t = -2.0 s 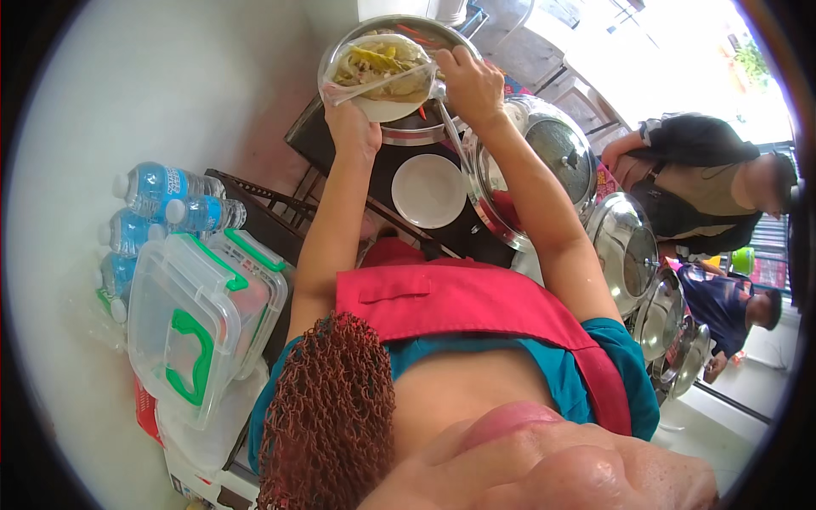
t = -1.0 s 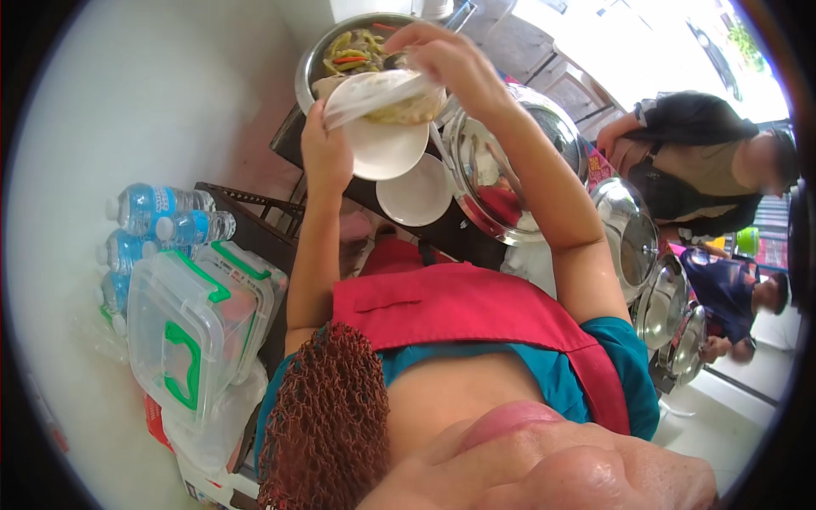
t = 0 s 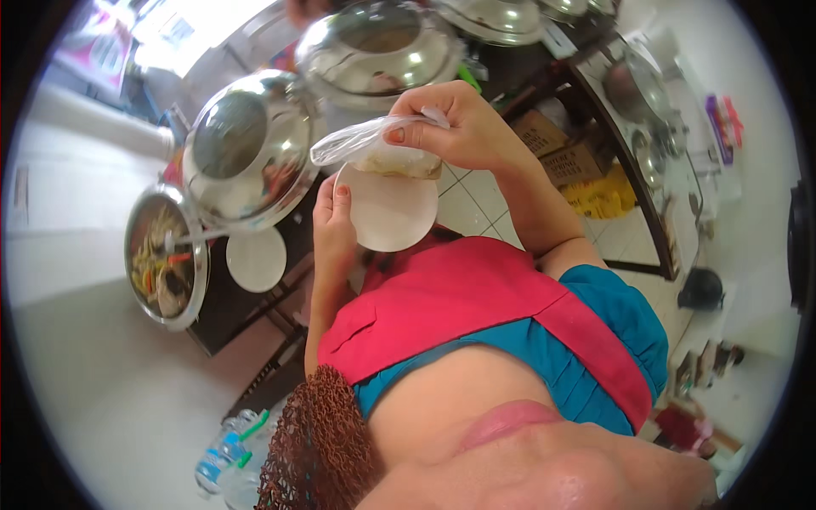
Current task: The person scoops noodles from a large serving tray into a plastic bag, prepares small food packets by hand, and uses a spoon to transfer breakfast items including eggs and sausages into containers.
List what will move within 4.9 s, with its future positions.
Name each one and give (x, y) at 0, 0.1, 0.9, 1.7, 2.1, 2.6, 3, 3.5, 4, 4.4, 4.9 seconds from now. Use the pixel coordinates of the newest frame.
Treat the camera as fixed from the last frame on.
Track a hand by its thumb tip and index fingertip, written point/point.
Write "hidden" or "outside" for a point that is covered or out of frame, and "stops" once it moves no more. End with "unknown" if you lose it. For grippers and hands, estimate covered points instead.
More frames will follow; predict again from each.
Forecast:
clear plastic bag filled with food: (389, 150) (463, 128) (632, 126) (670, 161) (672, 172) (676, 169) (663, 147) (667, 152) (658, 157) (661, 155) (666, 161)
small shallow white bowl: (388, 204) (428, 185) (582, 133) (614, 156) (630, 167) (625, 147) (642, 140) stops
left hand: (343, 184)/(352, 172) (393, 168)/(398, 158) (575, 111)/(573, 115) (614, 138)/(610, 141) (629, 149)/(626, 151) (618, 143)/(611, 129) (658, 170)/(661, 147) (661, 154)/(660, 150) (654, 156)/(656, 152) (648, 159)/(650, 155) (670, 162)/(668, 163)
right hand: (390, 134)/(397, 132) (475, 114)/(477, 116) (636, 120)/(633, 121) (674, 162)/(670, 163) (678, 178)/(674, 181) (682, 173)/(677, 176) (672, 150)/(668, 150) (674, 146)/(669, 147) (660, 163)/(662, 161) (668, 155)/(668, 152) (679, 170)/(675, 168)

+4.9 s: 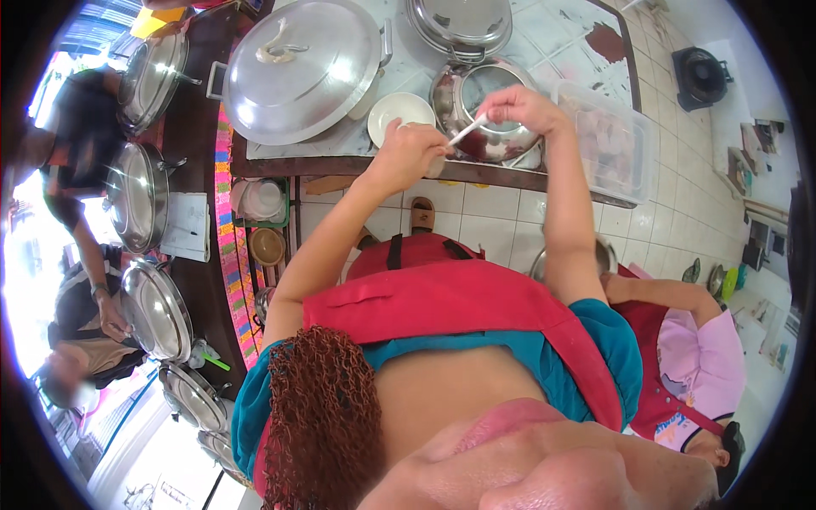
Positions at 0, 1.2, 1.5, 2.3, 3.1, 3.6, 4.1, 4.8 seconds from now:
clear plastic bag filled with food: (435, 156) (404, 133) (405, 122) (388, 134) stops
domed steel lid with glass center: (491, 108) (491, 108) (491, 108) (477, 136) (159, 154) (150, 383) (206, 479) (227, 499)
left hand: (442, 149)/(444, 148) (401, 127)/(400, 122) (400, 133)/(381, 118) (382, 145)/(385, 143) (274, 271)/(278, 271) (305, 352)/(311, 344) (303, 448)/(304, 442) (248, 458)/(256, 454)
right hand: (487, 117)/(479, 119) (405, 127)/(409, 121) (438, 102)/(452, 84) (495, 132)/(502, 134) (158, 139)/(171, 121) (122, 368)/(120, 363) (183, 485)/(185, 483) (210, 509)/(211, 508)

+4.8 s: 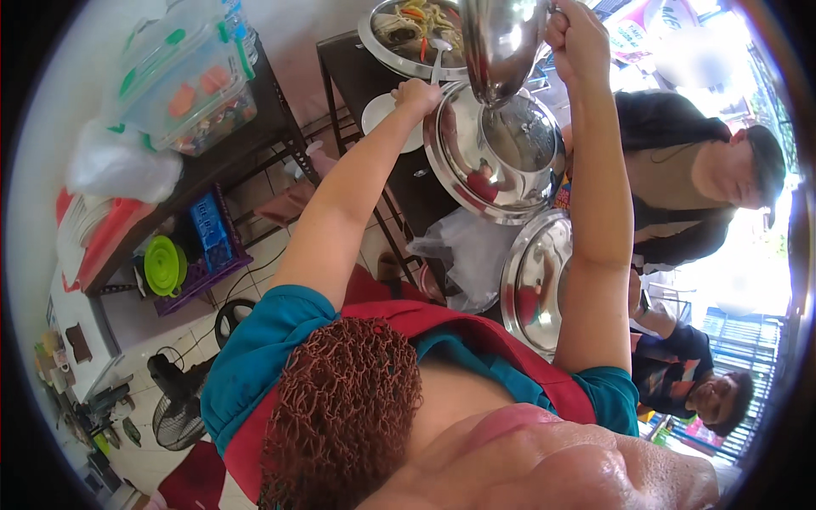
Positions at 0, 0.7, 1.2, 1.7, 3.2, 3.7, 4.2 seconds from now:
domed steel lid with glass center: (505, 41) (442, 36) (437, 40) stops
metal serving spoon: (436, 66) (324, 123) (307, 125) (332, 197) hidden hidden hidden
left hand: (438, 86)/(424, 94) (305, 162)/(311, 165) (281, 162)/(287, 167) (294, 211)/(295, 219) (398, 382)/(396, 379) (488, 359)/(477, 343) (488, 290)/(502, 263)
right hand: outside/(561, 7) (462, 11)/(476, 9) (448, 8)/(457, 13) (511, 131)/(528, 132) (363, 407)/(360, 407) (402, 457)/(400, 456) (429, 435)/(430, 433)

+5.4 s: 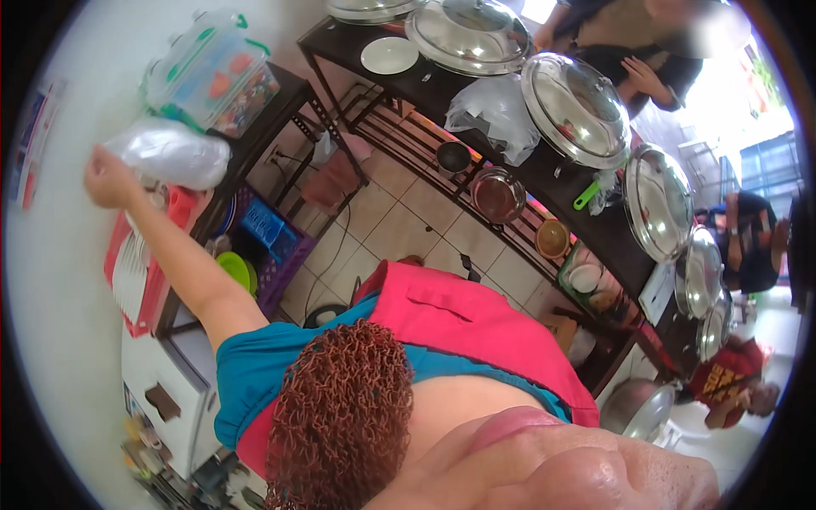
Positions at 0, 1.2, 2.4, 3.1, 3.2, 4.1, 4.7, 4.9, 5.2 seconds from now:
domed steel lid with glass center: (468, 32) (465, 33) (557, 385) (525, 499) (525, 499) (550, 497) stops
empty clear plastic bag: (117, 159) (324, 127) (487, 210) (561, 355) (563, 356) (612, 382) (408, 256) (107, 316) (97, 293)
large white plate: hidden hidden hidden hidden hidden hidden (130, 329) (130, 329) (127, 292)
left hand: (98, 146)/(97, 155) (336, 161)/(323, 155) (489, 204)/(490, 202) (558, 353)/(558, 350) (559, 355)/(558, 352) (593, 392)/(600, 378) (333, 253)/(347, 252) (118, 304)/(107, 306) (120, 262)/(101, 267)
right hand: (532, 317)/(535, 318) (477, 18)/(494, 18) (575, 396)/(572, 404) (541, 503)/(539, 503) (542, 503)/(539, 503) (599, 409)/(600, 407) (517, 302)/(518, 288) (483, 291)/(482, 282) (442, 293)/(448, 284)

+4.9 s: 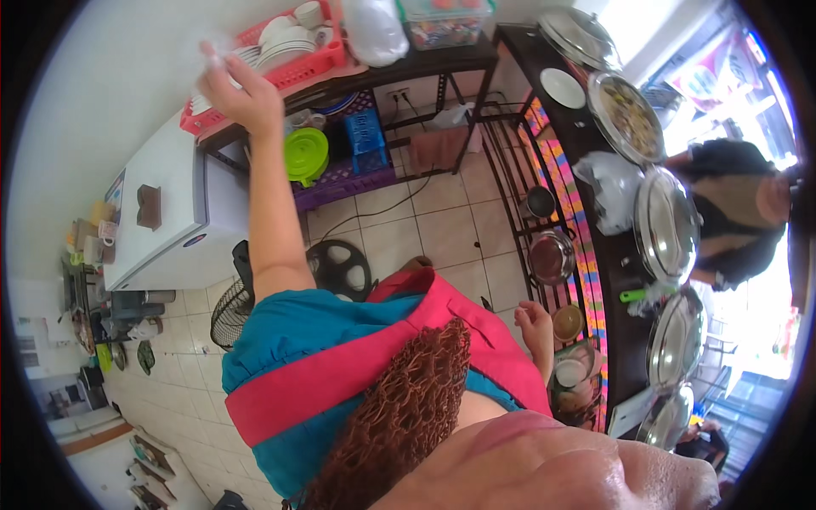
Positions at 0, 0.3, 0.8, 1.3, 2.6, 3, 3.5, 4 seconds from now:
clear plastic bag filled with food: (477, 506) (477, 506) (477, 506) (477, 506) (506, 480) (501, 470) (475, 501) (474, 508)
small shallow white bowl: (476, 505) (476, 505) (476, 505) (476, 505) (476, 505) (468, 500) outside (452, 493)
empty clear plastic bag: (217, 57) (186, 64) hidden hidden hidden hidden hidden (503, 469)
large white plate: (214, 92) (211, 86) (210, 79) hidden (492, 470) (494, 471) (473, 500) (474, 506)
left hand: (240, 58)/(226, 51) (230, 57)/(209, 47) (227, 57)/(224, 48) (430, 99)/(435, 84) (523, 450)/(512, 446) (525, 450)/(514, 446) (494, 481)/(485, 474) (520, 469)/(519, 464)
right hand: (517, 311)/(520, 304) (483, 291)/(489, 288) (484, 285)/(489, 287) (503, 420)/(508, 433) (501, 480)/(501, 481) (454, 504)/(444, 506) outside (456, 505)/(461, 509)

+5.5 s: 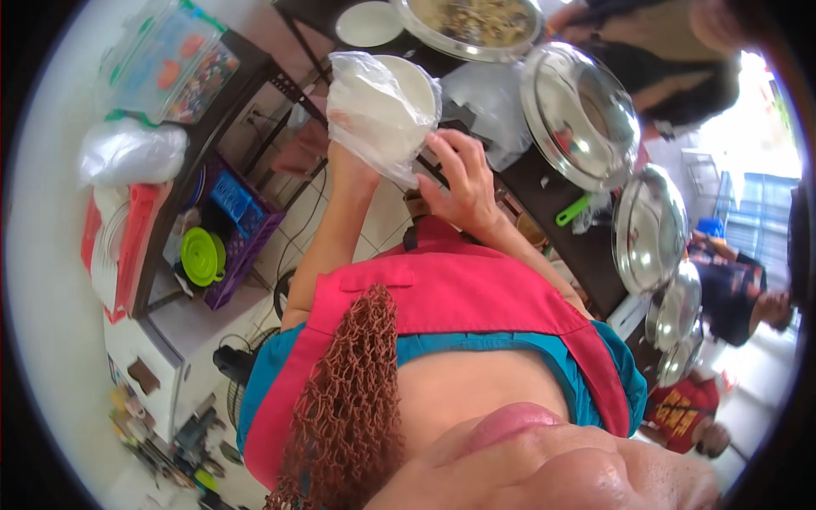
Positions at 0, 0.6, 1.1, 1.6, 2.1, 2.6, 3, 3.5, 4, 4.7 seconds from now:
small shallow white bowl: (385, 105) (349, 197) (357, 237) (350, 169) (381, 154) (375, 119) (371, 78) (370, 61) (434, 26) (620, 242)
empty clear plastic bag: (380, 117) (351, 211) (356, 249) (340, 174) (368, 153) (356, 122) (354, 87) (353, 71) (413, 29) (593, 207)
left hand: (357, 118)/(358, 102) (351, 216)/(333, 200) (345, 231)/(360, 231) (346, 157)/(362, 162) (381, 136)/(393, 148) (362, 102)/(377, 103) (360, 72)/(375, 70) (358, 56)/(370, 54) (446, 26)/(440, 28) (617, 202)/(616, 214)
right hand: (425, 176)/(425, 152) (404, 203)/(404, 207) (413, 251)/(416, 254) (441, 197)/(444, 197) (482, 181)/(480, 181) (607, 105)/(626, 106) (611, 101)/(621, 113) (482, 48)/(500, 36) (562, 207)/(571, 211) (553, 421)/(549, 424)

